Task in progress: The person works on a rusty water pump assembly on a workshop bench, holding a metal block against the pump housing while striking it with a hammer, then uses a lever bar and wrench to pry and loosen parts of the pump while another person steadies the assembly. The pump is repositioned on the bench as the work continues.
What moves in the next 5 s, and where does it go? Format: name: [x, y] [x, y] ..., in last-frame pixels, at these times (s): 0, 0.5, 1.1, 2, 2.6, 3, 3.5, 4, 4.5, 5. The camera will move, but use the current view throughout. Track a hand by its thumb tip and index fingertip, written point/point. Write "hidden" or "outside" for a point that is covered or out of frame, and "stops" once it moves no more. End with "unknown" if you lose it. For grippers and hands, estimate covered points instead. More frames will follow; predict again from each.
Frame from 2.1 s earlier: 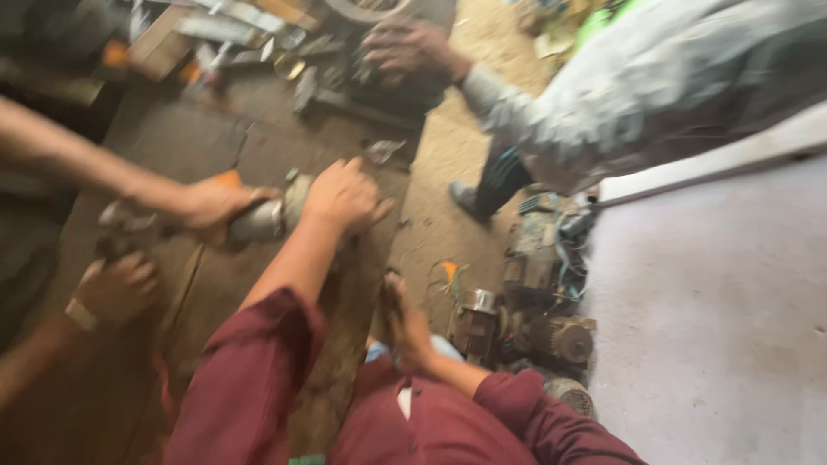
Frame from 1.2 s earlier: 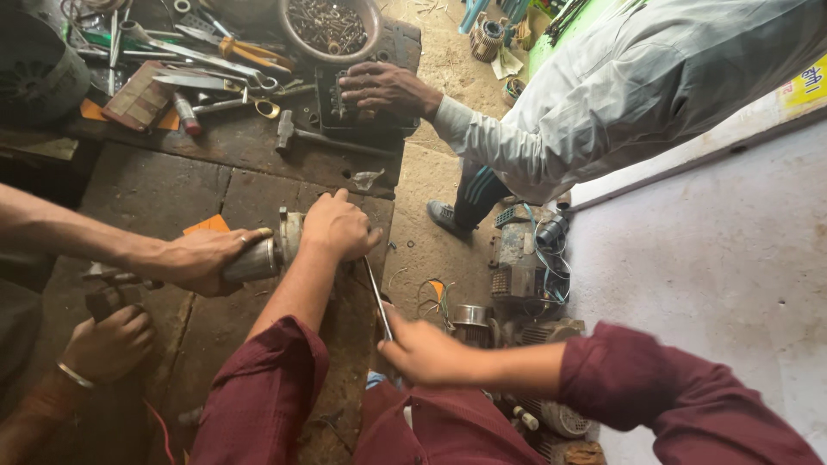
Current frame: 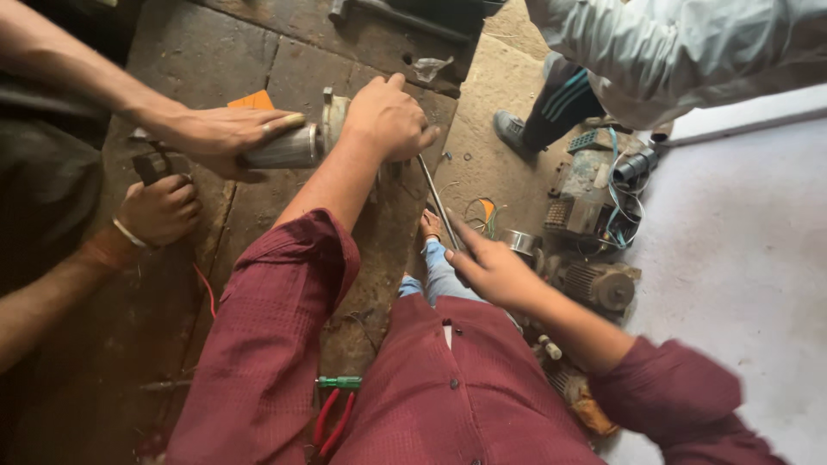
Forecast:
long steel offset ring wrench: [439, 211] [425, 218] [419, 206] [432, 207] [423, 198] [442, 197] [427, 213] [426, 197] stops
right hand: [449, 254]/[448, 206] [427, 262]/[420, 208] [407, 232]/[421, 179] [443, 262]/[441, 211] [417, 237]/[432, 179] [457, 247]/[449, 199] [427, 265]/[413, 234] [418, 222]/[416, 224] [417, 229]/[416, 206] [406, 217]/[418, 156]

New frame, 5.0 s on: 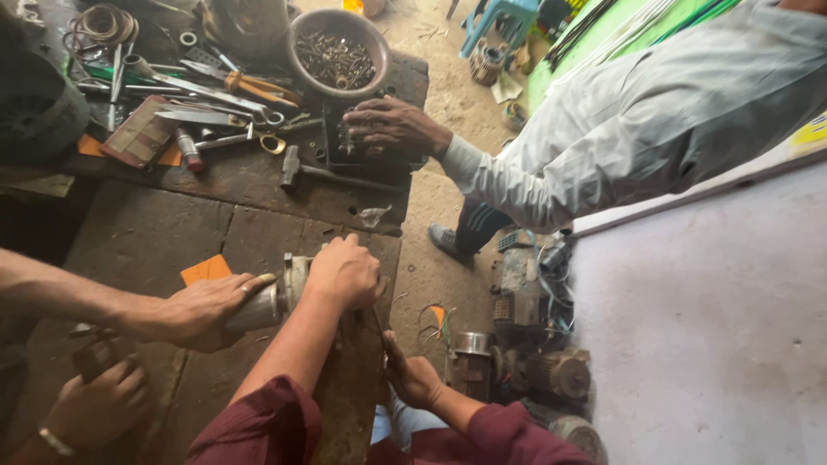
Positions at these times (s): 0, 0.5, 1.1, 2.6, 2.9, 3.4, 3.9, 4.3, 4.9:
long steel offset ring wrench: [385, 346] [396, 344] [383, 350] [395, 336] [403, 331] [416, 290] [401, 324] [399, 325] [386, 324]
left hand: [383, 283]/[360, 281] [390, 286]/[363, 280] [389, 285]/[363, 278] [399, 281]/[383, 269] [414, 359]/[398, 345] [432, 339]/[416, 340] [434, 357]/[429, 367] [430, 356]/[422, 368] [403, 338]/[370, 342]
right hand: [372, 366]/[378, 309] [401, 381]/[401, 334] [379, 383]/[381, 374] [392, 331]/[379, 324] [402, 306]/[388, 309] [421, 250]/[408, 265] [377, 282]/[373, 304] [375, 284]/[376, 307] [377, 296]/[370, 297]

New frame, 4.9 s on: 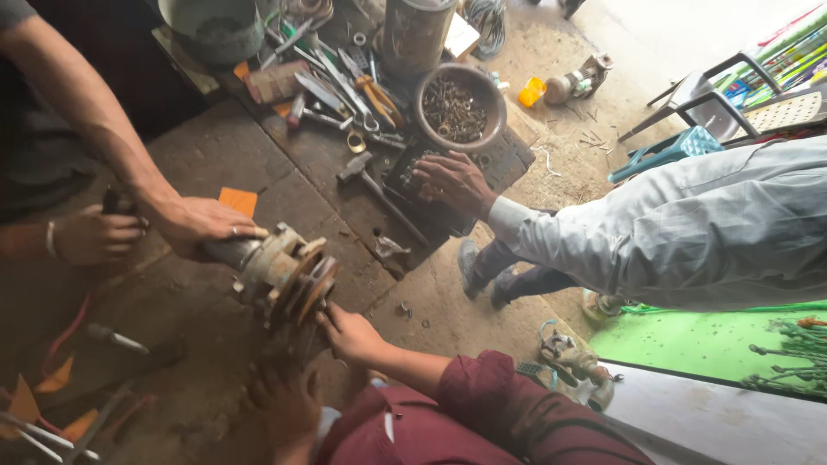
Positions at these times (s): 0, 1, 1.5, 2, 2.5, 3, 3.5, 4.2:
long steel offset ring wrench: [308, 344] [313, 349] [319, 320] [305, 338] [310, 342] [314, 347] [319, 356] [328, 315]
left hand: [311, 366]/[284, 347] [304, 402]/[291, 385] [316, 352]/[312, 349] [299, 373]/[290, 353] [307, 370]/[282, 344] [313, 380]/[296, 358] [300, 413]/[293, 392] [334, 350]/[329, 342]
right hand: [316, 314]/[317, 312] [331, 301]/[313, 318] [330, 296]/[311, 316] [325, 297]/[314, 322] [320, 316]/[321, 319] [321, 312]/[307, 309] [340, 313]/[321, 323] [334, 296]/[305, 320]

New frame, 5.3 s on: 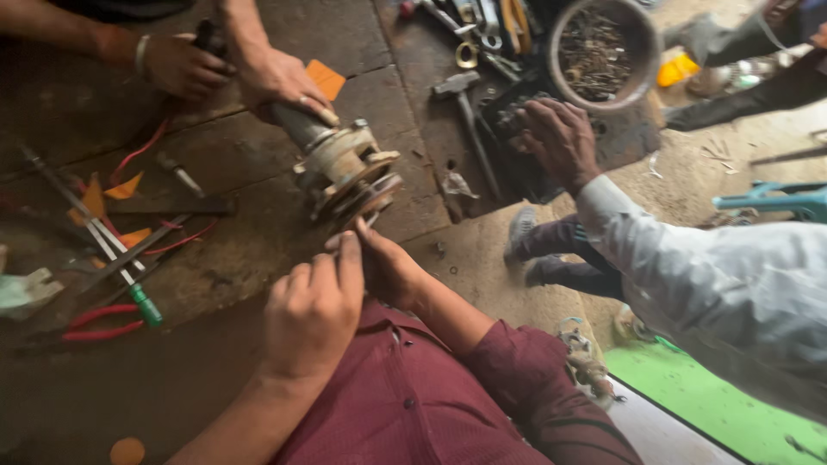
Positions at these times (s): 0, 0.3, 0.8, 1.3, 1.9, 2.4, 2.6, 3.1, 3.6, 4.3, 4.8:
long steel offset ring wrench: [354, 235] [344, 246] [345, 256] [338, 260] [333, 266] [330, 254] [330, 256] [337, 245] [338, 263] [331, 249] [333, 249]
left hand: [338, 264]/[344, 233] [329, 279]/[331, 248] [331, 282]/[315, 255] [325, 286]/[318, 266] [313, 303]/[307, 302] [329, 268]/[310, 272] [328, 273]/[313, 276] [341, 264]/[337, 239] [325, 295]/[324, 272] [326, 268]/[312, 267] [336, 269]/[327, 246]
right hand: [363, 223]/[336, 243] [337, 246]/[330, 252] [333, 266]/[358, 260] [346, 238]/[343, 224] [361, 232]/[344, 237] [349, 227]/[335, 243] [344, 236]/[341, 245] [347, 244]/[356, 236] [350, 244]/[338, 259] [350, 219]/[333, 241] [340, 241]/[348, 239]

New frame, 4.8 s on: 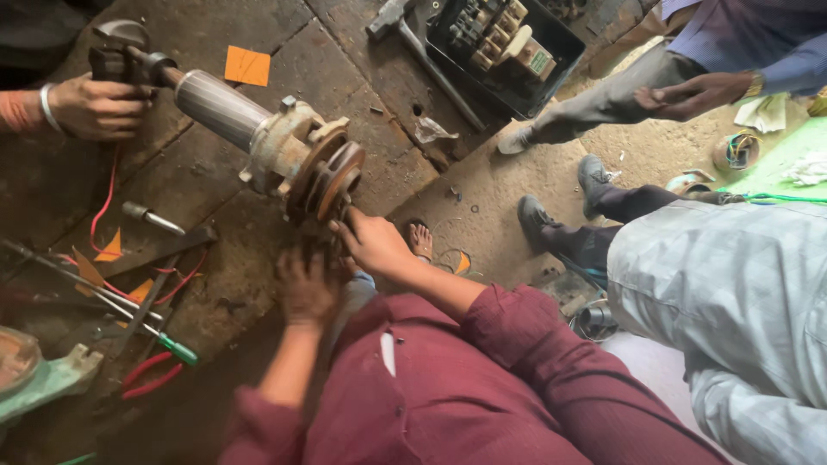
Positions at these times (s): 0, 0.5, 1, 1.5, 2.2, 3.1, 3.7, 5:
long steel offset ring wrench: [331, 235] [358, 243] [330, 238] [347, 190] [325, 225] [356, 242] [324, 226] [355, 240]
left hand: [341, 254]/[324, 234] [357, 265]/[352, 236] [323, 279]/[314, 263] [348, 239]/[335, 229] [321, 265]/[309, 257] [349, 275]/[342, 253] [308, 263]/[303, 263] [353, 266]/[346, 237]
right hand: [334, 225]/[343, 219] [360, 225]/[363, 221] [338, 201]/[330, 225] [343, 178]/[313, 203] [336, 190]/[332, 219] [360, 220]/[361, 230] [334, 191]/[328, 217] [356, 226]/[367, 227]

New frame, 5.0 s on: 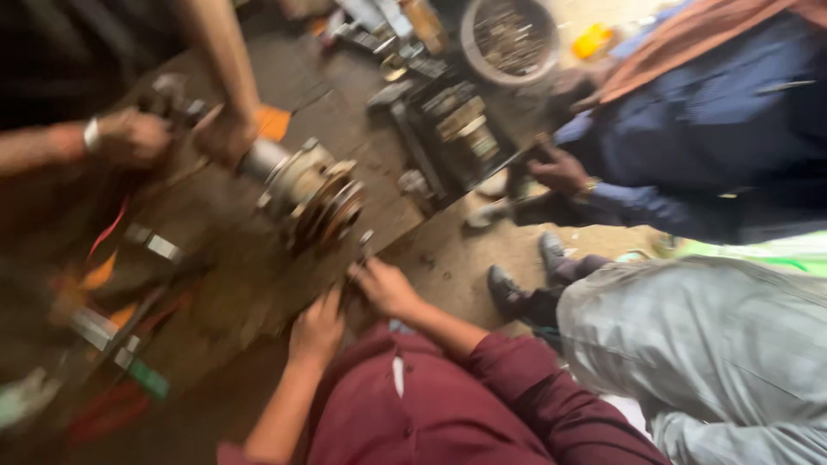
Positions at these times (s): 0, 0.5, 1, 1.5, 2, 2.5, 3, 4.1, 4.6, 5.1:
long steel offset ring wrench: [346, 279] [317, 265] [339, 241] [310, 276] [331, 270] [341, 277] [327, 263] [348, 283] [327, 262] [320, 271]
left hand: [344, 303]/[339, 275] [297, 300]/[291, 297] [339, 260]/[319, 264] [317, 296]/[295, 292] [326, 296]/[318, 289] [327, 318]/[323, 293] [316, 294]/[310, 285] [343, 317]/[335, 291] [316, 291]/[309, 285] [339, 284]/[317, 258]
right hand: [349, 265]/[358, 269] [335, 230]/[330, 252] [342, 221]/[321, 237] [328, 242]/[322, 266] [326, 252]/[336, 252] [350, 242]/[347, 259] [339, 226]/[330, 249] [351, 250]/[350, 262] [337, 225]/[328, 251] [330, 245]/[336, 252]

